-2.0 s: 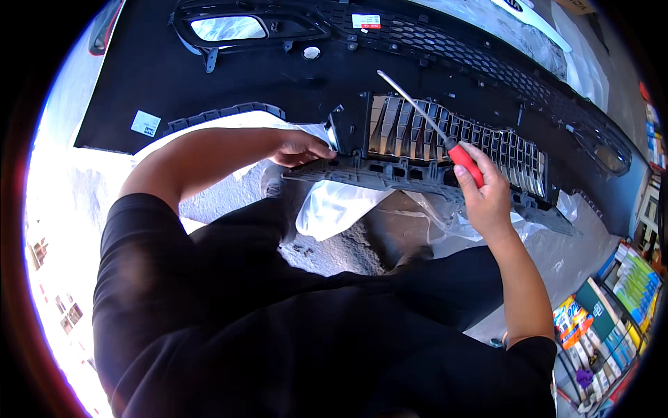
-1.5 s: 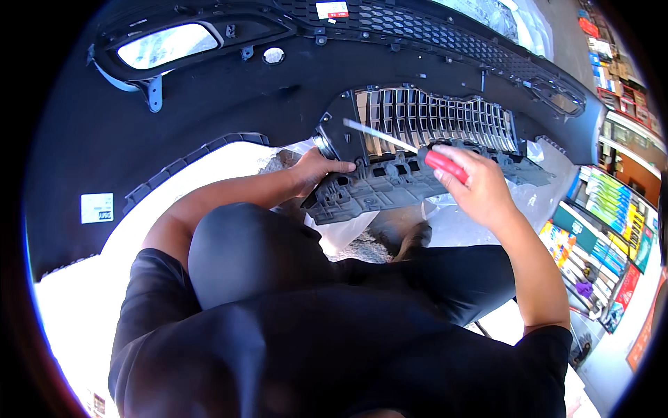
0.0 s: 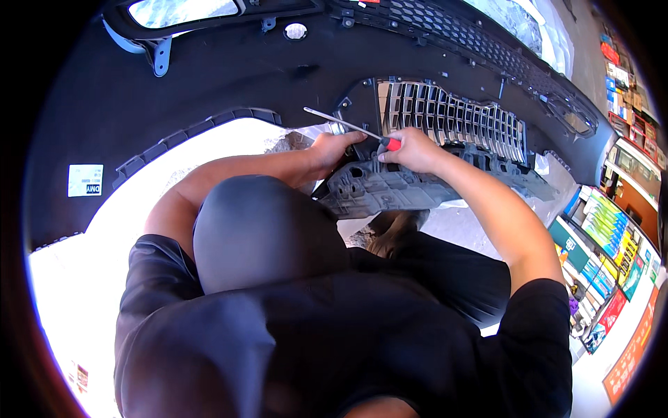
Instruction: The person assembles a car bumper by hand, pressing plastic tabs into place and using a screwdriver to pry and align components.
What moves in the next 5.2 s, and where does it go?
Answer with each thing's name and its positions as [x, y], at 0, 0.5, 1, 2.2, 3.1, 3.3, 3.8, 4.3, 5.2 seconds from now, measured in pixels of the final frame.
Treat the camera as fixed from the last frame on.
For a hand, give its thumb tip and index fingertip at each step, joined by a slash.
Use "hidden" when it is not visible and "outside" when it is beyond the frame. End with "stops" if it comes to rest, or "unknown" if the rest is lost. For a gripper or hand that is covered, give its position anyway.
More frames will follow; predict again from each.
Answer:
red-handled screwdriver: [380, 139] [381, 144] [377, 147] [406, 123] [377, 144] [379, 145] [379, 144] [374, 149] [376, 149]
right hand: [382, 159]/[383, 153] [382, 162]/[385, 153] [381, 162]/[385, 154] [400, 149]/[400, 145] [375, 166]/[378, 158] [377, 168]/[378, 161] [378, 164]/[380, 158] [375, 167]/[381, 157] [377, 163]/[386, 158]

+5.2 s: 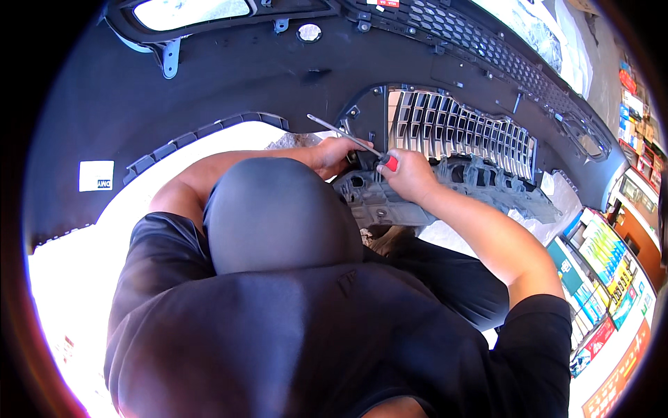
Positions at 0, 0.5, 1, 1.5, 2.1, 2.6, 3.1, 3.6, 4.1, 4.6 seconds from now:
red-handled screwdriver: [381, 156] [380, 151] [383, 149] [454, 174] [433, 221] [436, 212] [434, 208] [436, 204] [430, 204] [426, 216]
right hand: [380, 170]/[391, 165] [378, 169]/[389, 162] [378, 168]/[392, 161] [466, 203]/[468, 174] [442, 243]/[442, 218] [447, 234]/[447, 208] [445, 232]/[443, 208] [437, 210]/[441, 222] [435, 199]/[436, 219] [431, 228]/[443, 229]

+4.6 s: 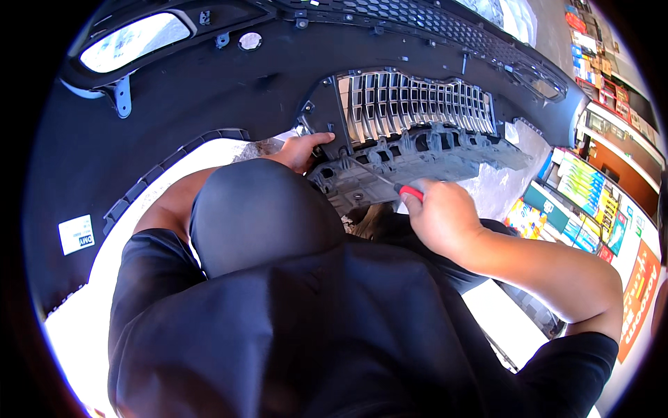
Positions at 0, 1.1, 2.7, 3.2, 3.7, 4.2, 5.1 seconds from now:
red-handled screwdriver: [400, 188] [395, 197] [390, 199] [393, 194] [392, 199] [392, 187] [392, 192]
right hand: [408, 198]/[419, 197] [398, 209]/[408, 218] [401, 206]/[404, 201] [402, 203]/[403, 204] [402, 194]/[396, 201] [396, 186]/[394, 182] [404, 218]/[391, 189]

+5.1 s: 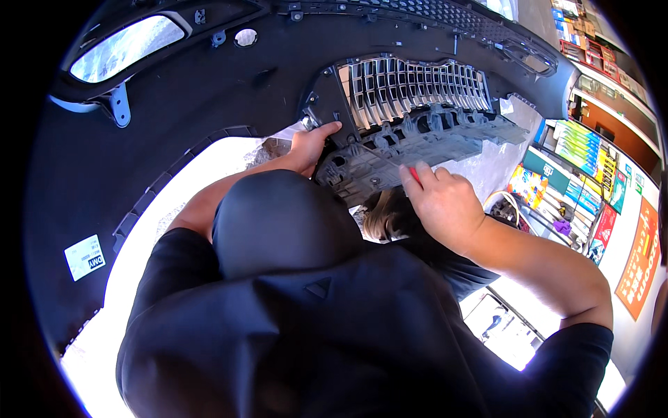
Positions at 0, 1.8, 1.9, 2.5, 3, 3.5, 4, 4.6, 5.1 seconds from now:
right hand: [421, 194]/[406, 168] [415, 187]/[404, 167] [414, 187]/[403, 167] [414, 190]/[406, 171] [407, 192]/[401, 173] [416, 192]/[406, 172] [412, 197]/[401, 174] [399, 179]/[398, 171] [408, 193]/[401, 177]

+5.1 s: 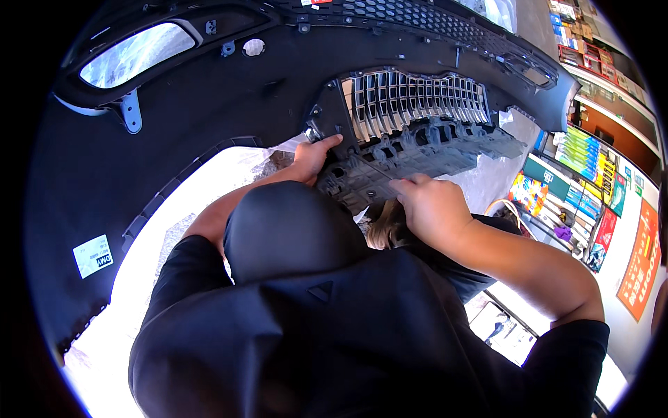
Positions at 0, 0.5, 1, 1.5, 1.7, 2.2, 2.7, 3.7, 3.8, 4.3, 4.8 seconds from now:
red-handled screwdriver: [395, 181] [401, 185] [395, 180] [392, 182] [397, 183] [396, 181] [388, 178] [408, 171] [430, 146] [431, 137] [448, 130]
left hand: [340, 136]/[340, 142] [337, 137]/[337, 142] [337, 138]/[338, 146] [337, 136]/[340, 144] [337, 138]/[338, 145] [334, 138]/[335, 144] [336, 140]/[336, 147] [337, 140]/[338, 144] [332, 134]/[334, 138] [321, 136]/[319, 151] [303, 156]/[286, 171]
right hand: [406, 199]/[400, 184] [398, 178]/[397, 176] [403, 207]/[398, 195] [397, 193]/[394, 186] [398, 191]/[397, 185] [399, 182]/[396, 178] [405, 205]/[397, 186] [411, 181]/[407, 171] [433, 159]/[428, 146] [440, 144]/[432, 136] [454, 136]/[448, 130]

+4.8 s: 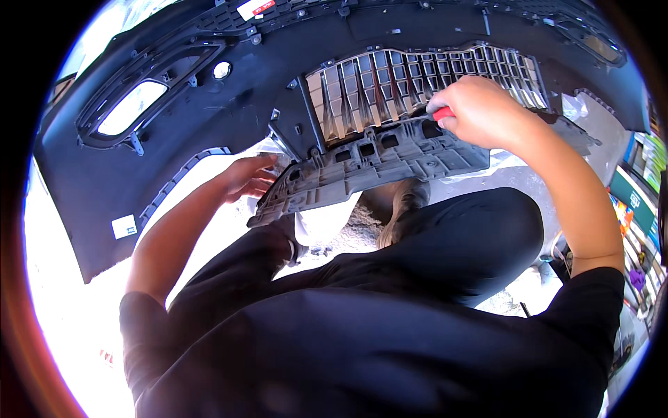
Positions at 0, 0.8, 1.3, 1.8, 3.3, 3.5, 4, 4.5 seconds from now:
red-handled screwdriver: [439, 114] [528, 70] [442, 73] [422, 80] [407, 106] [411, 103] [410, 97] [413, 81]
left hand: [275, 156]/[277, 168] [280, 146]/[268, 147] [387, 188]/[406, 199] [257, 201]/[285, 182] [267, 207]/[277, 195] [267, 206]/[276, 195] [260, 199]/[273, 188] [280, 267]/[278, 259]
right hand: [448, 122]/[443, 113] [539, 95]/[534, 68] [442, 88]/[450, 81] [420, 97]/[428, 89] [414, 120]/[416, 114] [410, 121]/[418, 112] [408, 118]/[419, 109] [408, 94]/[424, 90]

